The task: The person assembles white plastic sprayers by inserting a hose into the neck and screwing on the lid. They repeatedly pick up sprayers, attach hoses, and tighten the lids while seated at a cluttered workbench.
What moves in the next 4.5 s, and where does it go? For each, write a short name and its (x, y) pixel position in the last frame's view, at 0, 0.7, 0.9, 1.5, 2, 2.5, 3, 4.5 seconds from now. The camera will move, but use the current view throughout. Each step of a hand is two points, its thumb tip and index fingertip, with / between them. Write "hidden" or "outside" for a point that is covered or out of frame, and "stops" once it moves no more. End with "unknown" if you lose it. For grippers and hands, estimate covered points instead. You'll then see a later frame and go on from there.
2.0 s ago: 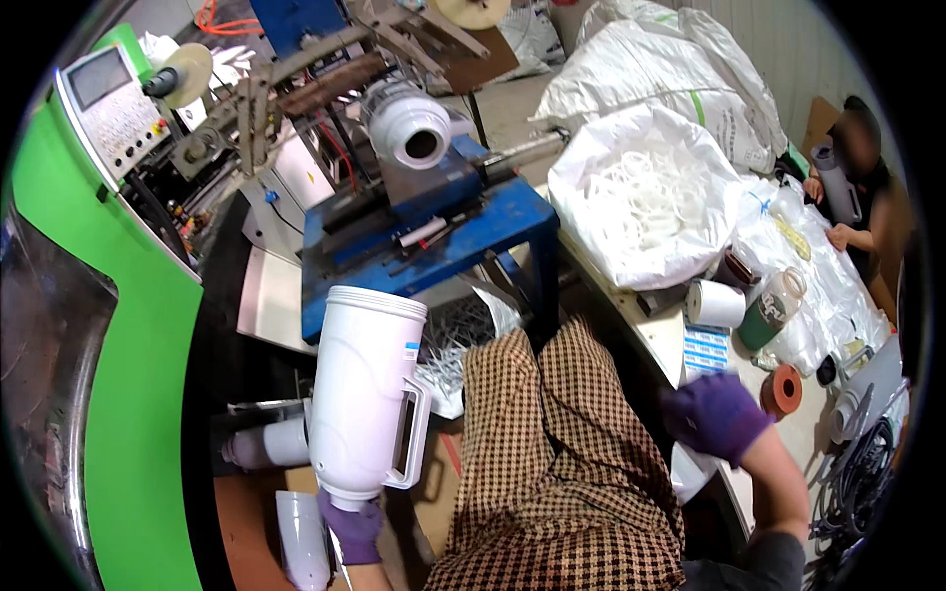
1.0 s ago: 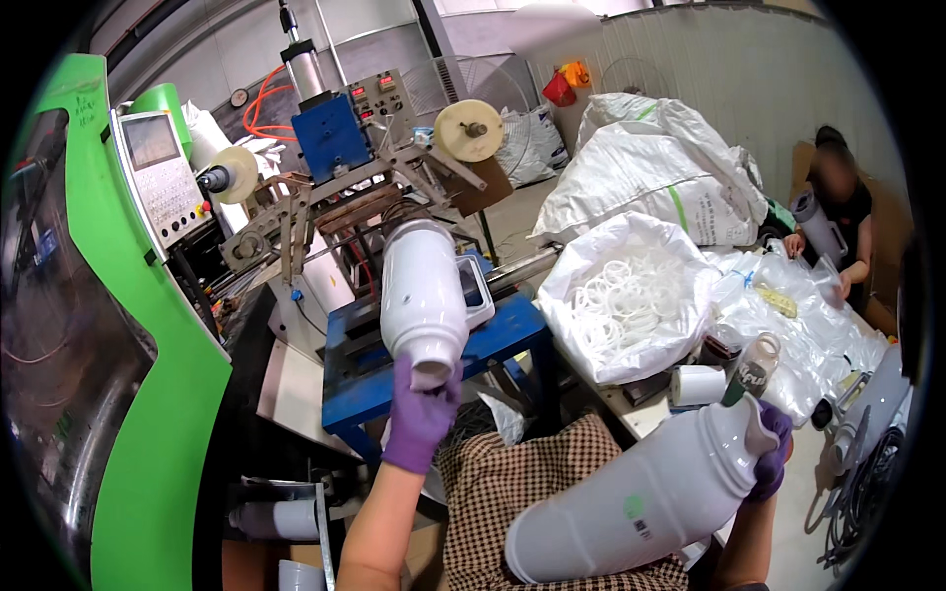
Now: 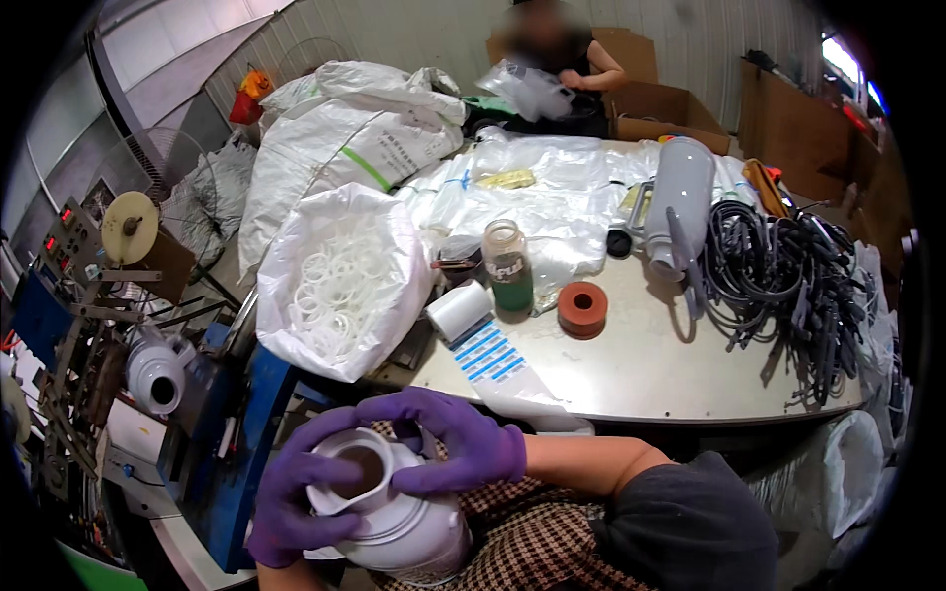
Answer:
white plastic jug: (392, 510) (371, 504) (366, 502) (335, 522) (313, 551) (318, 553) (323, 559) (345, 514)
gray curved plastic handle: hidden hidden hidden (265, 307) (197, 370) (218, 374) (476, 512) (206, 372)
left hand: (354, 527)/(343, 464) (251, 433)/(266, 430) (265, 433)/(280, 438) (226, 448)/(288, 404) (237, 480)/(251, 463) (253, 460)/(285, 470) (350, 517)/(335, 517) (243, 421)/(283, 392)
right hand: (405, 485)/(368, 403) (740, 281)/(744, 273) (750, 233)/(751, 224) (290, 279)/(304, 295) (308, 336)/(301, 408) (323, 331)/(319, 401) (316, 352)/(311, 395) (298, 394)/(275, 395)

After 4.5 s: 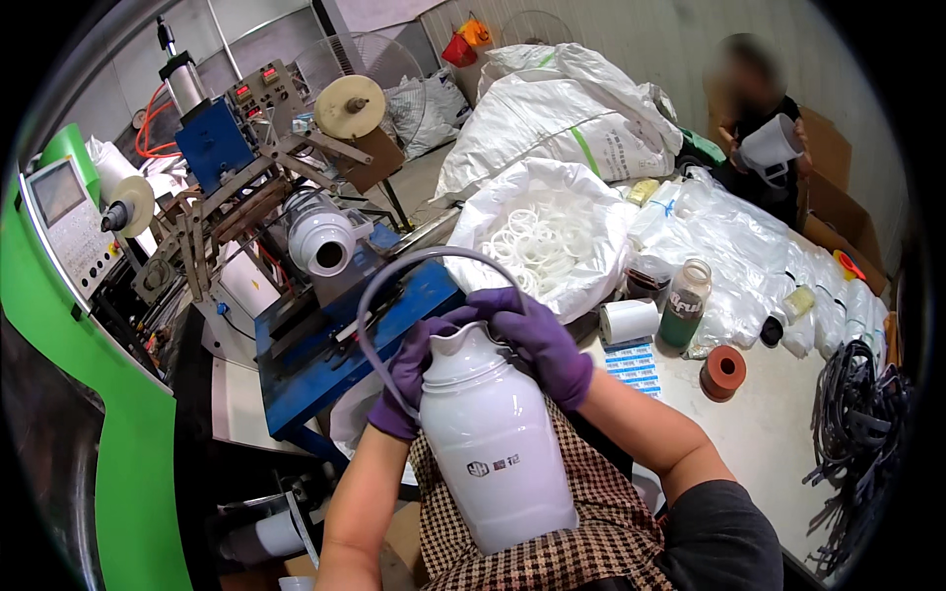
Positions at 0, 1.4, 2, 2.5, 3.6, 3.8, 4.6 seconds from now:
white plastic jug: (491, 440) (475, 465) (589, 474) (794, 227) hidden hidden hidden
gray curved plastic handle: (406, 260) (527, 300) (770, 384) (804, 284) hidden hidden hidden
left hand: (415, 319)/(464, 313) (481, 458)/(501, 449) (481, 444)/(502, 431) (471, 442)/(486, 442) (360, 513)/(363, 502) outside (307, 534)/(308, 539)
right hand: (498, 320)/(467, 311) (532, 419)/(530, 397) (699, 433)/(693, 385) (790, 291)/(772, 288) (536, 462)/(523, 437) (539, 458)/(527, 433) (531, 467)/(519, 444)

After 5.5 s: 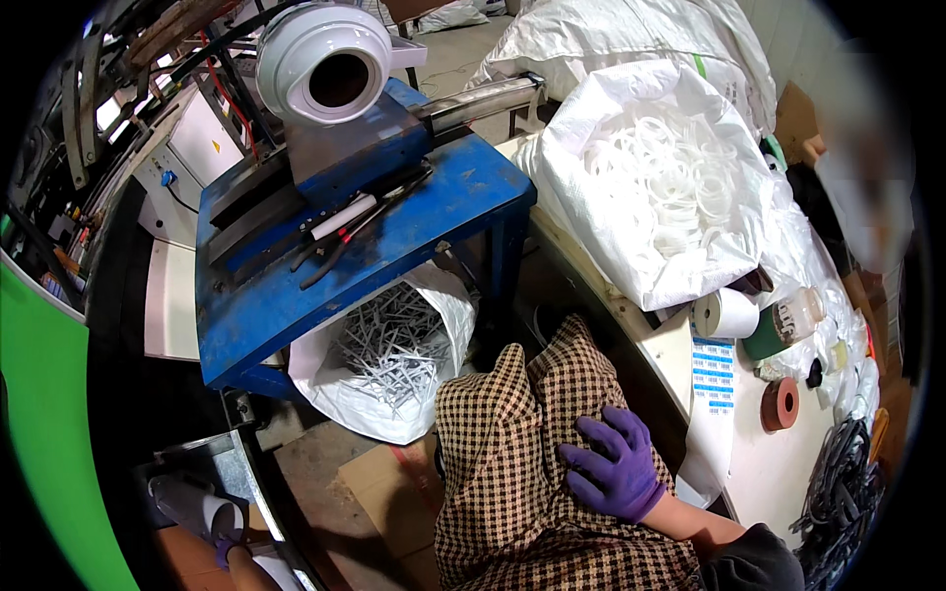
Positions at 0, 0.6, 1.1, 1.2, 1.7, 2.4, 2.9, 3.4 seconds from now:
white plastic jug: (195, 507) (225, 505) (231, 510) (229, 516) (248, 515) (417, 546) (400, 539) (434, 518)
left hand: (237, 527)/(218, 521) (257, 540)/(252, 545) (214, 527)/(201, 520) (207, 522)/(197, 509) outside/(238, 585) (441, 569)/(332, 532) (492, 526)/(456, 499) (500, 513)/(481, 496)
right hand: (577, 476)/(571, 451) (578, 476)/(574, 452) (575, 475)/(573, 450) (573, 476)/(571, 452) (601, 468)/(594, 405) (482, 538)/(464, 547) (498, 557)/(472, 534) (510, 571)/(484, 537)

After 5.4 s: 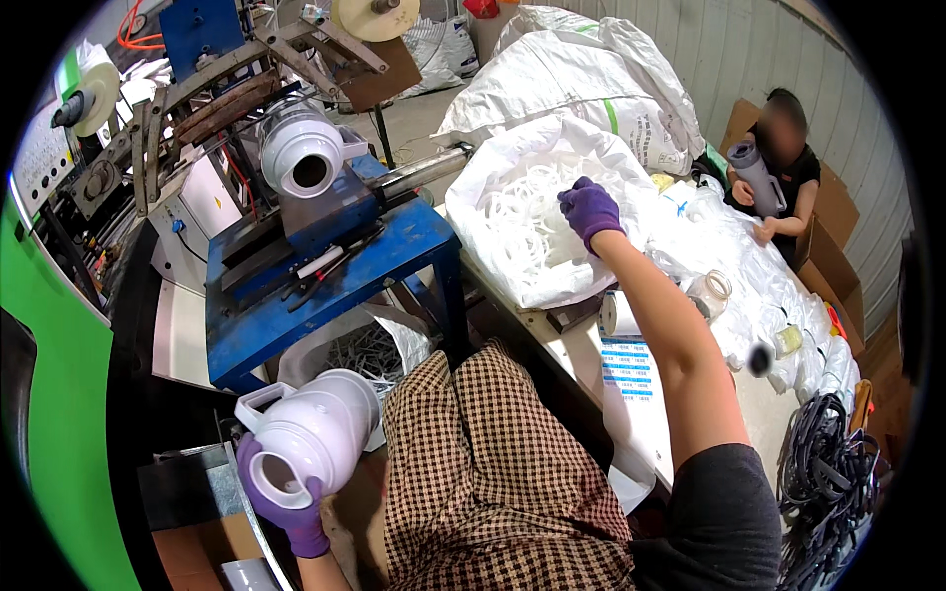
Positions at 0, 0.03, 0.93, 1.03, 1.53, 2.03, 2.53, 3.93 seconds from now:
white plastic jug: (310, 436) (314, 437) (344, 436) (350, 433) (361, 427) (426, 392) (439, 402) (302, 411)
left hand: (316, 473)/(253, 442) (324, 476)/(260, 444) (418, 458)/(398, 426) (420, 458)/(399, 424) (434, 464)/(415, 429) (457, 514)/(470, 506) (460, 514)/(505, 519) (293, 529)/(298, 494)
right hand: (563, 208)/(562, 201) (564, 206)/(562, 201) (421, 473)/(406, 464) (419, 476)/(400, 464) (420, 490)/(412, 478) (628, 398)/(635, 379) (633, 391)/(640, 384) (309, 233)/(323, 193)

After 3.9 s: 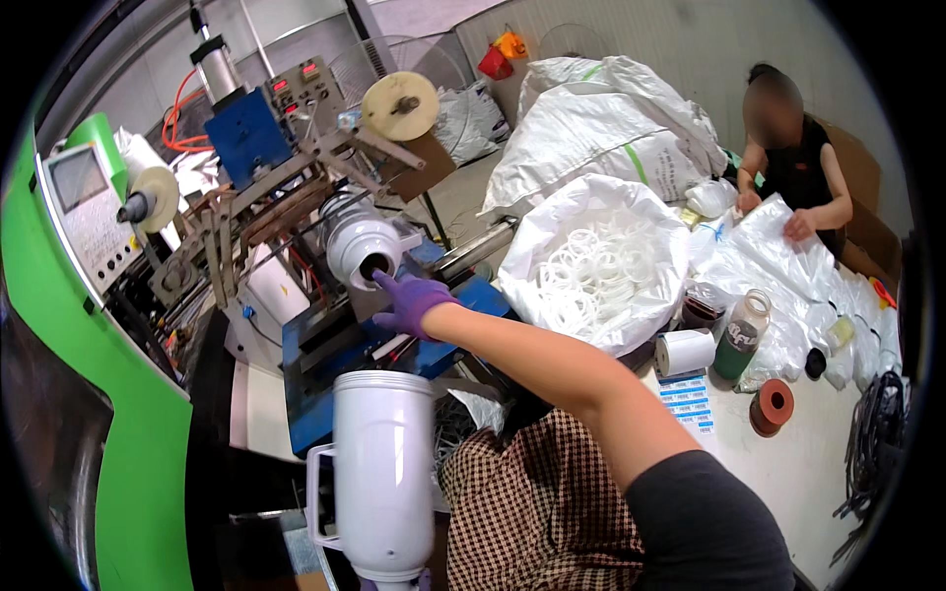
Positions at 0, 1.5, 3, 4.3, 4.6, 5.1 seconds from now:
white plastic jug: (362, 244) (611, 501) (515, 488) (558, 478) (554, 478) (556, 487)
white plastic jug: (383, 476) (364, 241) stops
gray curved plastic handle: hidden hidden (834, 423) (508, 279) (526, 269) (488, 265)
left hand: (371, 578)/(378, 548) (364, 288)/(380, 245) (434, 394)/(470, 386) (454, 389)/(475, 376) (505, 389)/(506, 355) (468, 416)/(457, 419)
right hand: (379, 321)/(387, 284) (639, 490)/(648, 469) (815, 454)/(830, 429) (595, 360)/(577, 333) (624, 326)/(591, 311) (555, 381)/(509, 364)

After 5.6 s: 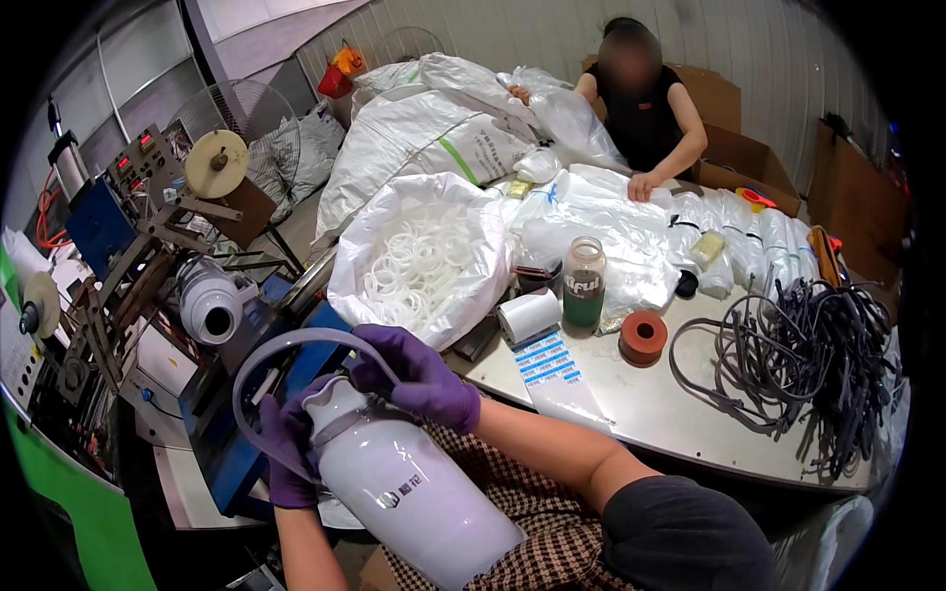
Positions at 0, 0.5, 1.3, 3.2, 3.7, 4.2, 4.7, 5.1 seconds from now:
white plastic jug: (406, 495) (415, 485) (433, 469) (726, 182) hidden hidden hidden hidden
gray curved plastic handle: (273, 344) (287, 324) (311, 346) (744, 249) hidden hidden hidden hidden
left hand: (273, 391)/(329, 384) (317, 398)/(353, 369) (321, 397)/(354, 366) (361, 453)/(361, 447) outside outside outside outside/(302, 589)
right hand: (389, 391)/(353, 336) (368, 350)/(346, 360) (417, 387)/(401, 388) (701, 244)/(699, 244) outside outside (458, 443)/(454, 451) outside/(367, 581)

